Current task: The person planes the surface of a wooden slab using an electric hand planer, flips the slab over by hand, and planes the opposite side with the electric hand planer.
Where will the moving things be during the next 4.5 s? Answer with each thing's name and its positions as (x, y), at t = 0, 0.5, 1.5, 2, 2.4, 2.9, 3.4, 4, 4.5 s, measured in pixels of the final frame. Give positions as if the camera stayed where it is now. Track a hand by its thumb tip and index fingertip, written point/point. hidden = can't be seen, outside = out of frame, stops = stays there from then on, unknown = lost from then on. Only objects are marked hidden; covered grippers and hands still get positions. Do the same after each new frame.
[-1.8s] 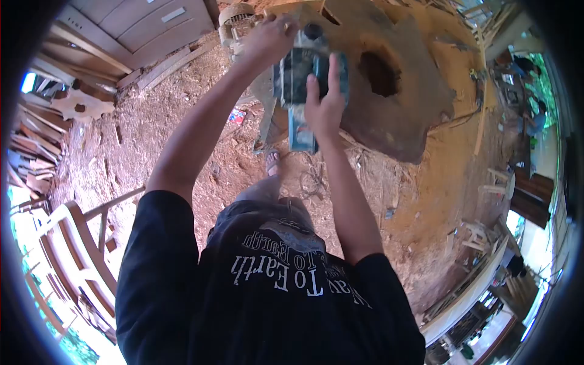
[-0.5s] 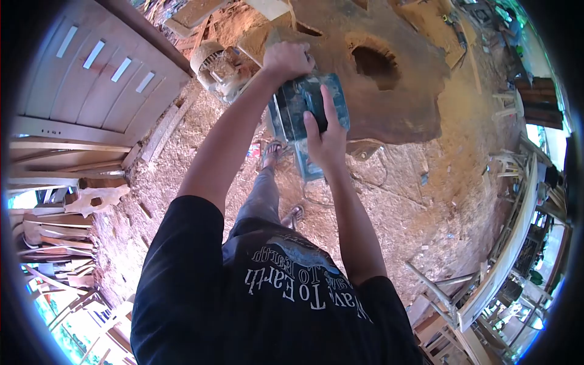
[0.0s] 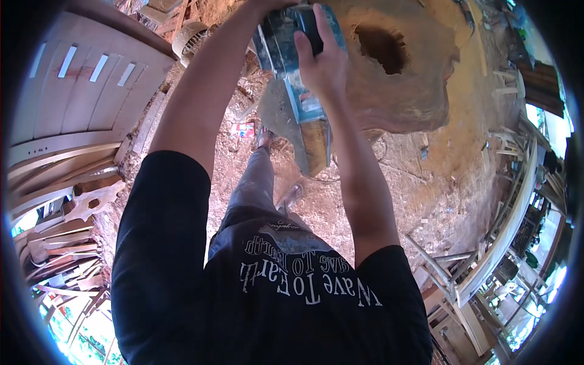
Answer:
teal electric hand planer: (297, 41) (301, 47) (320, 122) (309, 56) (328, 107) (347, 169) (348, 97) (346, 42) (363, 143)
left hand: outside outside (320, 62)/(311, 57) (308, 3)/outside unknown
right hand: (298, 36)/(320, 6) (307, 43)/(327, 16) (324, 144)/(341, 113) (314, 54)/(332, 26) unknown

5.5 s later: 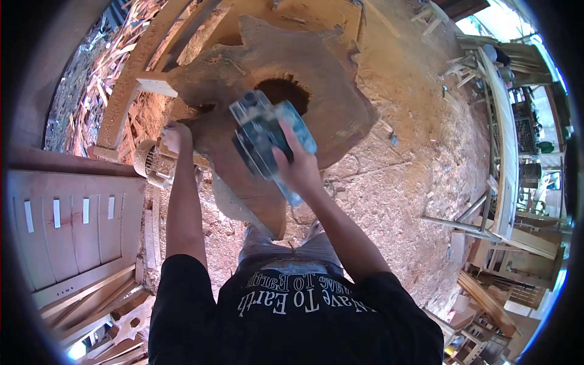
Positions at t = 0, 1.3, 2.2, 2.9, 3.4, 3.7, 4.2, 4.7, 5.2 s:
teal electric hand planer: (272, 141) (319, 91) (334, 139) (303, 68) (346, 176) (335, 159) (300, 128) (368, 149) (339, 90)
left hand: (170, 119)/(168, 128) (204, 148)/(204, 160) (206, 147)/(205, 160) (204, 148)/(205, 161) (205, 147)/(205, 160) (203, 148)/(203, 161) (191, 158)/(193, 165) (198, 154)/(196, 166) (197, 161)/(192, 169)
right hand: (276, 150)/(285, 121) (329, 82)/(339, 64) (352, 137)/(363, 115) (310, 53)/(319, 36) (368, 187)/(373, 161) (359, 165)/(357, 138) (302, 135)/(296, 103) (384, 162)/(387, 136) (355, 86)/(349, 61)

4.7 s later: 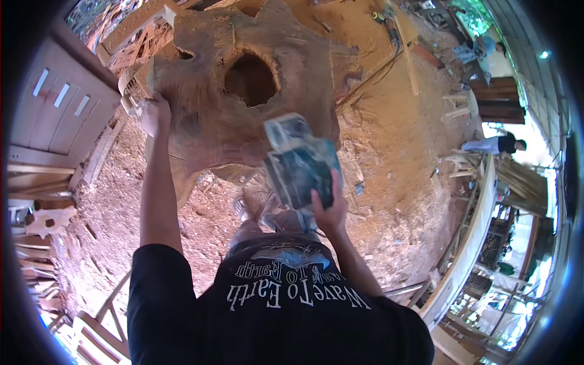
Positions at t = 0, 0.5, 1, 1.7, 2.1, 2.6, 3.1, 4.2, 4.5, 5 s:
teal electric hand planer: (303, 170) (308, 96) (276, 25) (357, 104) (303, 58) (254, 33) (372, 91) (266, 35) (359, 61) (365, 69)
left hand: (155, 92)/(149, 103) (151, 98)/(145, 104) (226, 123)/(201, 130) (230, 125)/(207, 134) (230, 125)/(208, 134) (230, 125)/(207, 135) (230, 125)/(208, 136) (226, 125)/(207, 136) (225, 127)/(205, 137) (228, 123)/(207, 137)
right hand: (314, 193)/(332, 168) (327, 100)/(335, 74) (275, 12)/outside (372, 102)/(371, 81) (312, 47)/(305, 28) (241, 6)/outside (391, 96)/(384, 78) (245, 10)/outside (373, 65)/(367, 46) (384, 71)/(377, 55)

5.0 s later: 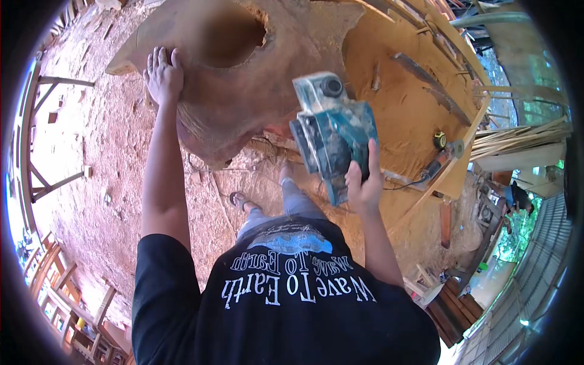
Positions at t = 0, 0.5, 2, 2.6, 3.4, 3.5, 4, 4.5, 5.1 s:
teal electric hand planer: (335, 139) (297, 31) (308, 1) outside (320, 152) (318, 136) outside outside (278, 111)
right hand: (352, 165)/(368, 142) (309, 18)/outside outside outside (336, 184)/(358, 160) (335, 169)/(357, 145) outside outside (294, 132)/(317, 101)

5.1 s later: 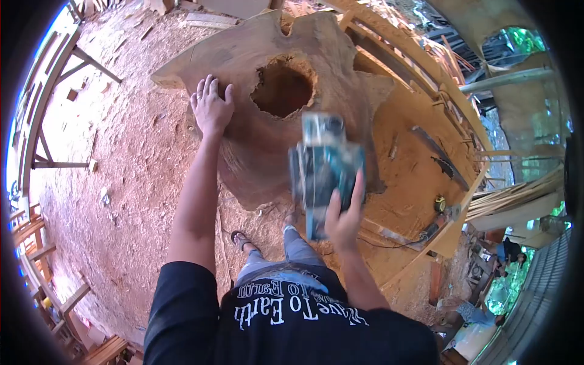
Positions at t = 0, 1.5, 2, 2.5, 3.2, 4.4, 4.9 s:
teal electric hand planer: (327, 173) hidden (335, 145) (330, 159) (303, 10) (265, 7) (354, 129)
black power cord: hidden hidden (283, 259) (236, 217) (296, 148) (299, 140) (258, 162)

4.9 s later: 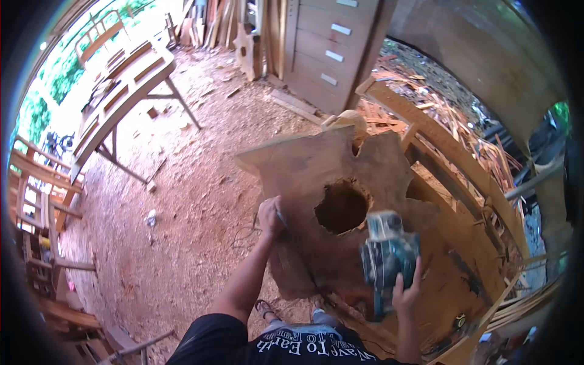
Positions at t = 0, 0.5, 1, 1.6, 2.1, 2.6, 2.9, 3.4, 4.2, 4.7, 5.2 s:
teal electric hand planer: (390, 259) (372, 175) (355, 150) (391, 249) (350, 127) (389, 268) (378, 345) (398, 291) (401, 157) (397, 309) (410, 215)
black power cord: (306, 266) (312, 262) (336, 267) (318, 267) (337, 247) (310, 285) (339, 281) (322, 231) (329, 253) (318, 287) (326, 289)
left hand: (280, 200)/(281, 201) (285, 199)/(285, 200) (280, 197)/(281, 199) (285, 198)/(284, 202) (282, 195)/(280, 199) (310, 219)/(310, 217) (399, 320)/(393, 302) (388, 245)/(382, 237) (308, 206)/(298, 210) (308, 210)/(301, 213) (315, 213)/(303, 216)
right hand: (400, 273)/(418, 254) (385, 176)/(396, 155) (366, 146)/(376, 123) (405, 264)/(421, 243) (356, 116)/(367, 98) (390, 279)/(404, 269) (371, 358)/(390, 350) (398, 302)/(412, 294) (405, 145)/(417, 138) (397, 322)/(412, 318) (421, 215)/(431, 212)

